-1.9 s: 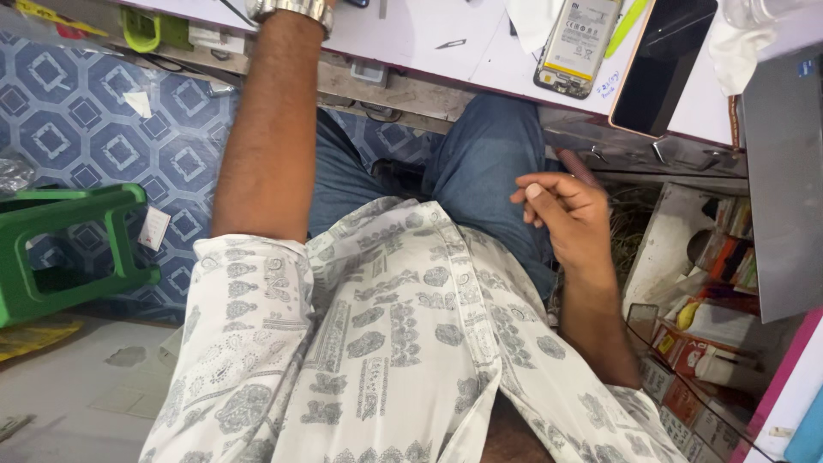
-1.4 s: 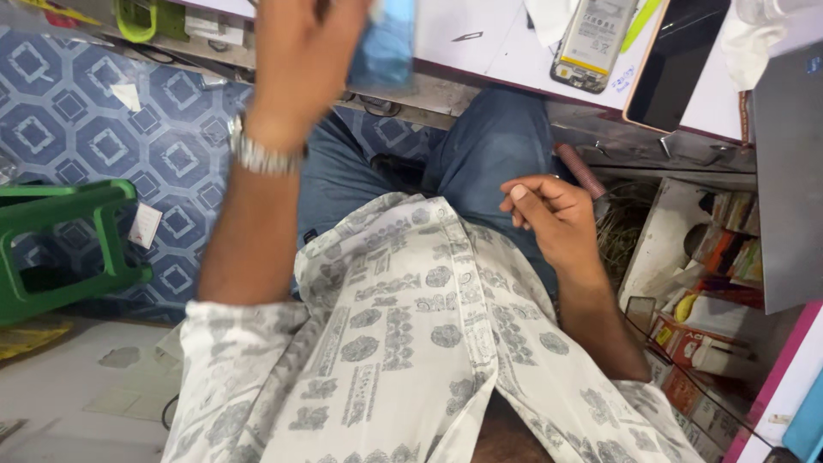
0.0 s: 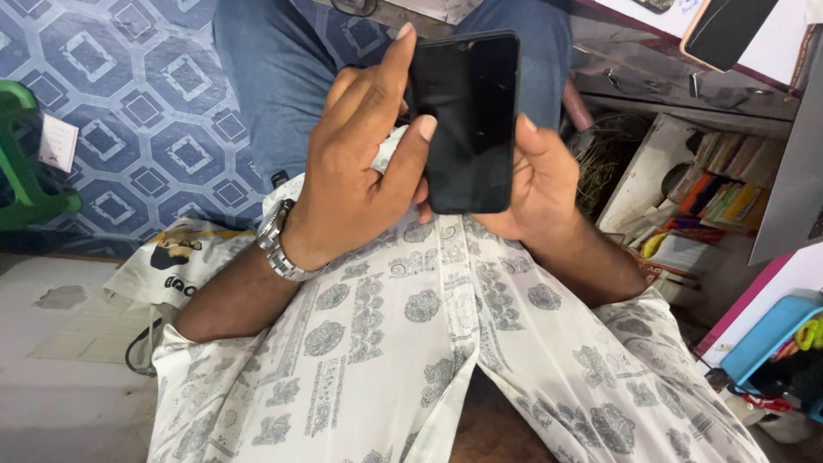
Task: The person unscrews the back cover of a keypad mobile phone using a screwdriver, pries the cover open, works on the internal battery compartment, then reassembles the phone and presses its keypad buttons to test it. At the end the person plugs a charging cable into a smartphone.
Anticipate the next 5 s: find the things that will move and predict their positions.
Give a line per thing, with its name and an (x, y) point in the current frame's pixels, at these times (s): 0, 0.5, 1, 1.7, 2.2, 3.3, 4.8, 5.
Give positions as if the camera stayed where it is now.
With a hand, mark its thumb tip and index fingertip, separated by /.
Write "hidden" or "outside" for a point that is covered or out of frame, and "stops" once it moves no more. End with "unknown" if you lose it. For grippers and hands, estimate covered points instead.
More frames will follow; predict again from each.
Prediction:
black smartphone with blue back: (468, 123) (481, 127) (487, 122) (505, 96) (499, 91) (531, 106) (517, 93) (516, 91)
left hand: (427, 125)/(407, 40) (434, 128)/(430, 51) (440, 125)/(431, 45) (449, 137)/(455, 65) (462, 183)/(448, 65) (465, 192)/(470, 96) (486, 209)/(477, 78) (481, 180)/(501, 147)
right hand: (529, 116)/(436, 123) (546, 109)/(448, 129) (548, 103)/(453, 120) (568, 66)/(477, 92) (559, 68)/(481, 86) (594, 100)/(496, 98) (586, 78)/(486, 86) (597, 71)/(502, 75)

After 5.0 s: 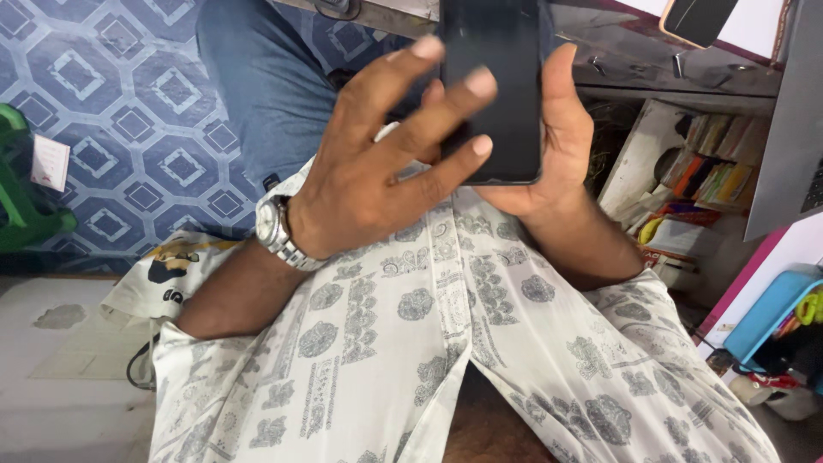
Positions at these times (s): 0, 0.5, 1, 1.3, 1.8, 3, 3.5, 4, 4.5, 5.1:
black smartphone with blue back: (494, 80) (505, 107) (498, 133) (450, 156) (425, 152) (468, 182) (566, 166) (530, 167) (526, 165) (514, 154)
white charging cable: hidden hidden hidden hidden hidden hidden outside outside (622, 458) (635, 462)
thin white charging cable: hidden hidden hidden hidden hidden (627, 242) (622, 346) (611, 368) (605, 352) (599, 338)
left hand: (463, 169)/(478, 133) (469, 155)/(481, 121) (482, 172)/(494, 114) (448, 146)/(457, 129) (416, 139)/(427, 130) (476, 183)/(513, 162) (572, 171)/(578, 176) (530, 169)/(531, 187) (527, 169)/(532, 182) (521, 162)/(536, 167)
right hand: (572, 54)/(478, 64) (559, 74)/(453, 76) (524, 115)/(511, 65) (508, 183)/(507, 156) (484, 353)/(494, 329) (650, 284)/(647, 268) (512, 352)/(513, 372) (513, 347)/(509, 341) (628, 376)/(584, 347) (573, 367)/(549, 342)

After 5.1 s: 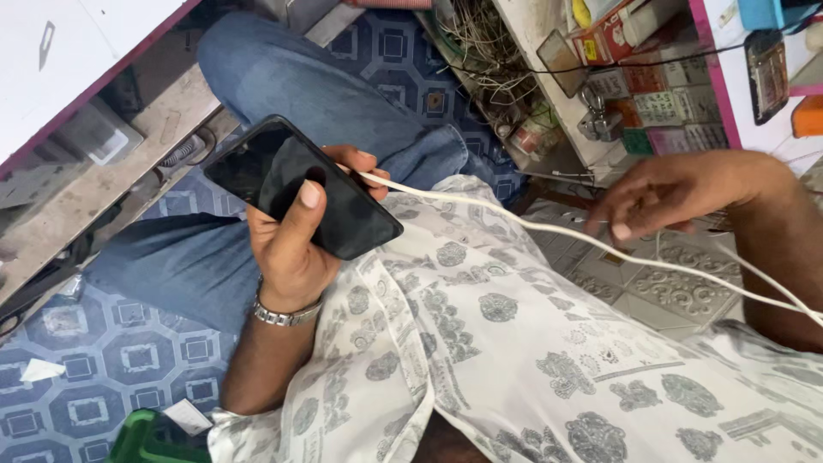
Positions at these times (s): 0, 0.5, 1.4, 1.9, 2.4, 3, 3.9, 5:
black smartphone with blue back: (302, 188) (282, 143) (241, 249) (237, 288) (199, 278) (164, 252) (208, 230) (192, 248)
white charging cable: (759, 275) (737, 244) hidden outside (638, 344) outside outside (386, 455)
thin white charging cable: (566, 233) (538, 198) (471, 345) stops
left hand: (314, 187)/(338, 168) (298, 146)/(327, 130) (224, 237)/(240, 208) (217, 281)/(198, 267) (169, 282)/(36, 267) (81, 287)/(11, 233) (135, 261)/(72, 217) (164, 274)/(25, 280)
right hand: (617, 233)/(580, 226) (676, 190)/(646, 197) (630, 240)/(492, 181) (576, 272)/(437, 135) (493, 235)/(397, 104) (546, 271)/(422, 87) (376, 245)/(375, 245) (368, 244)/(360, 252)

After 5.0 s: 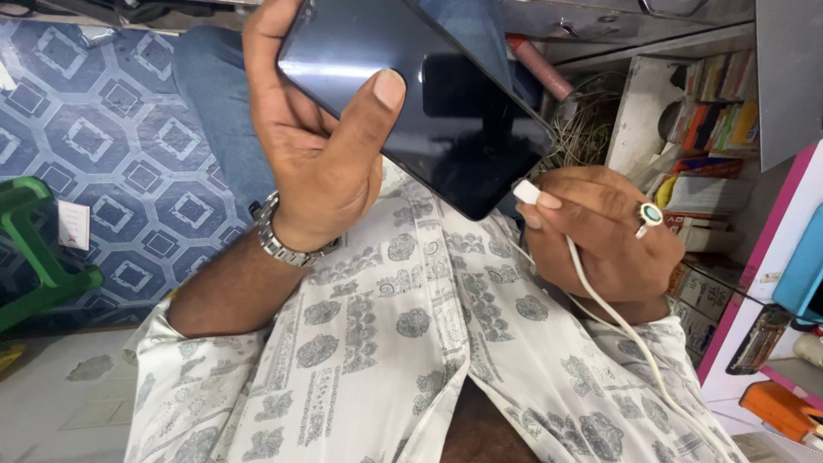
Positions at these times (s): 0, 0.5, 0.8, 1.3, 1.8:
black smartphone with blue back: (418, 93) (411, 107) (436, 117) (482, 119) (526, 143)
white charging cable: (607, 309) (578, 323) (572, 321) (593, 316) (620, 359)
left hand: (386, 90)/(304, 2) (383, 99)/(305, 15) (394, 91)/(368, 23) (334, 70)/(352, 51) (399, 3)/(384, 2)
right hand: (520, 200)/(542, 197) (511, 212)/(544, 204) (592, 157)/(521, 139) (588, 117)/(469, 128) (662, 156)/(516, 151)

